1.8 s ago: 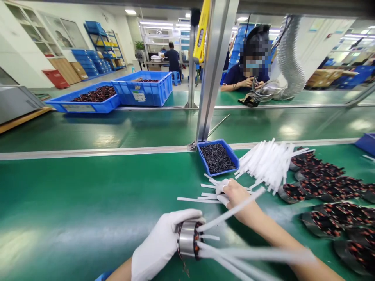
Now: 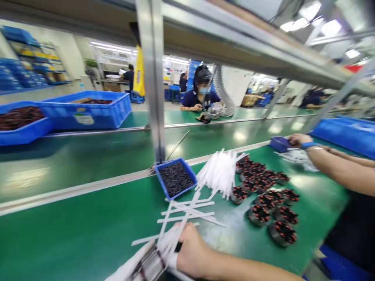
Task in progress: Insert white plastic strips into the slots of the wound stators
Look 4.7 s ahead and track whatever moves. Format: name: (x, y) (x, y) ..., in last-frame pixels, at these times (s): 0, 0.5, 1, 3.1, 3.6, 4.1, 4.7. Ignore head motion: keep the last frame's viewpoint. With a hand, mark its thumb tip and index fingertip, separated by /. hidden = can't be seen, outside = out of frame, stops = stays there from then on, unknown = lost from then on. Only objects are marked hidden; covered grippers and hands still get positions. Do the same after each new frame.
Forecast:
wound stator: (151, 265) (157, 270) (163, 275) (263, 152) (260, 155) stops
wound stator: (238, 194) (238, 194) (238, 194) (238, 194) (238, 195) outside outside
right hand: (163, 259)/(158, 263) (159, 257)/(162, 251) (158, 275)/(172, 267) (264, 155)/(262, 155) (242, 197)/(242, 195) outside (190, 203)/(189, 209)

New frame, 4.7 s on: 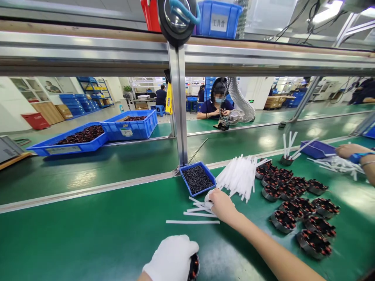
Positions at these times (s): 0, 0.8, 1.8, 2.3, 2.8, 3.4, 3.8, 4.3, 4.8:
wound stator: (191, 267) (176, 237) (179, 245) (189, 233) (182, 253) (183, 255) (183, 259) (171, 245) (183, 243)
white plastic strip: (210, 204) (196, 230) (193, 237) hidden hidden hidden (205, 241) (204, 235) hidden
white plastic strip: hidden (210, 207) (210, 207) (210, 207) (210, 207) (210, 207) (209, 210) (197, 223) (195, 233)
left hand: (184, 259)/(195, 261) (175, 237)/(180, 220) (177, 243)/(181, 227) (211, 219)/(208, 227) (176, 252)/(185, 234) (174, 258)/(190, 241) (176, 257)/(187, 239) (178, 240)/(179, 225) (180, 247)/(185, 227)
right hand: (210, 201)/(209, 206) (196, 232)/(192, 233) (190, 240)/(188, 248) (185, 242)/(183, 233) (197, 248)/(192, 248) (192, 242)/(188, 251) (205, 210)/(202, 210) (203, 223)/(202, 226) (196, 241)/(196, 245)

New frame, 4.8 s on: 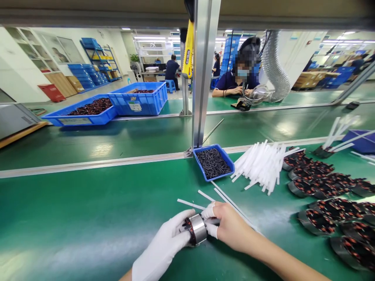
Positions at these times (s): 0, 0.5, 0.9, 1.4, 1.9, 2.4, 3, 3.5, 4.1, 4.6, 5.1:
wound stator: (196, 229) (196, 231) (196, 234) (196, 240) (195, 240) (188, 242) (185, 236) (188, 228) (191, 229) (192, 232) (196, 239)
white plastic strip: hidden hidden hidden hidden hidden (219, 260) (224, 241) (224, 225) (225, 246) (228, 255) (227, 262)
white plastic strip: (210, 221) hidden hidden hidden hidden (234, 241) (230, 224) (230, 218) hidden hidden hidden
white plastic strip: hidden hidden (226, 209) (226, 209) (226, 209) (226, 209) (206, 210) (228, 203) (206, 218) (208, 220) (210, 223)
left hand: (194, 235)/(199, 213) (190, 234)/(195, 213) (186, 240)/(198, 215) (183, 248)/(201, 222) (183, 247)/(198, 221) (191, 231)/(197, 226) (198, 234)/(198, 218) (193, 232)/(194, 211) (196, 231)/(198, 215) (190, 234)/(200, 213) (187, 245)/(204, 218)
right hand: (210, 228)/(210, 232) (207, 225)/(210, 233) (207, 228)/(204, 229) (215, 235)/(206, 237) (216, 235)/(207, 237) (227, 191)/(226, 198) (215, 209)/(212, 212) (225, 205)/(224, 208) (204, 217)/(205, 225) (204, 224)/(200, 224) (212, 232)/(203, 236)

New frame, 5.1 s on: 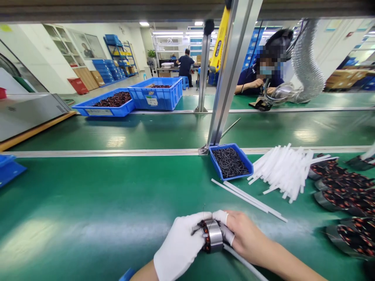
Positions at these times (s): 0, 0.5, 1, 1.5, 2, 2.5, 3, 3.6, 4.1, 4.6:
wound stator: (213, 236) (212, 236) (210, 235) (204, 237) (202, 231) (202, 221) (210, 224) (208, 228) (210, 233) (209, 235)
white plastic strip: (246, 264) (250, 263) (248, 255) (233, 263) hidden hidden hidden hidden hidden hidden
white plastic strip: hidden hidden (250, 247) (244, 260) hidden hidden hidden hidden hidden hidden
white plastic strip: (226, 221) (229, 224) (232, 227) (262, 246) hidden hidden hidden hidden hidden hidden
white plastic strip: (253, 198) (253, 198) (253, 198) (248, 197) (252, 206) (238, 217) (228, 217) hidden hidden hidden
left hand: (203, 239)/(222, 216) (201, 240)/(221, 214) (202, 237)/(216, 220) (212, 229)/(192, 187) (212, 222)/(193, 190) (208, 220)/(205, 203) (214, 225)/(210, 208) (202, 225)/(193, 194) (204, 227)/(193, 193) (200, 230)/(198, 199)
right hand: (227, 231)/(218, 234) (225, 229)/(219, 234) (228, 216)/(222, 215) (245, 195)/(242, 197) (240, 214)/(236, 216) (230, 219)/(227, 225) (222, 225)/(224, 230) (224, 225)/(227, 230) (222, 232)/(218, 233) (223, 233)/(216, 232)

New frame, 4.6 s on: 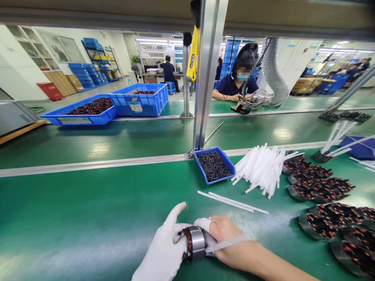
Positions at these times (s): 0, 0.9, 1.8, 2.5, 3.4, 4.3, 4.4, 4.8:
wound stator: (195, 243) (198, 247) (182, 236) (193, 228) (196, 235) (198, 245) (198, 245) (196, 242)
white plastic strip: (238, 203) (231, 201) (216, 212) (209, 218) (210, 226) hidden hidden hidden
left hand: (186, 239)/(184, 206) (179, 236)/(185, 207) (187, 227)/(189, 213) (192, 226)/(194, 210) (189, 237)/(199, 217) (189, 248)/(204, 231) (189, 247)/(204, 229) (189, 244)/(200, 225)
right hand: (209, 239)/(202, 239) (227, 192)/(224, 192) (220, 215)/(218, 216) (205, 228)/(204, 230) (210, 230)/(202, 230) (215, 239)/(214, 249) (214, 238)/(214, 247) (210, 224)/(206, 225)

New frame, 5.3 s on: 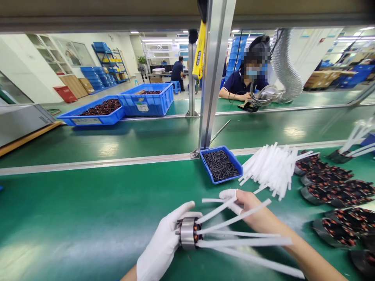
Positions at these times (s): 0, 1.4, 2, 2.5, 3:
wound stator: (189, 233) (200, 223) (204, 235) (203, 243) (203, 243)
white plastic strip: (226, 201) (218, 215) (219, 225) hidden hidden
left hand: (193, 224)/(194, 204) (200, 223)/(197, 207) (196, 235)/(205, 215) (192, 243)/(209, 222) (190, 244)/(210, 222)
right hand: (229, 203)/(222, 204) (212, 220)/(217, 232) (210, 230)/(209, 233) (217, 237)/(207, 238) (216, 237)/(206, 237)

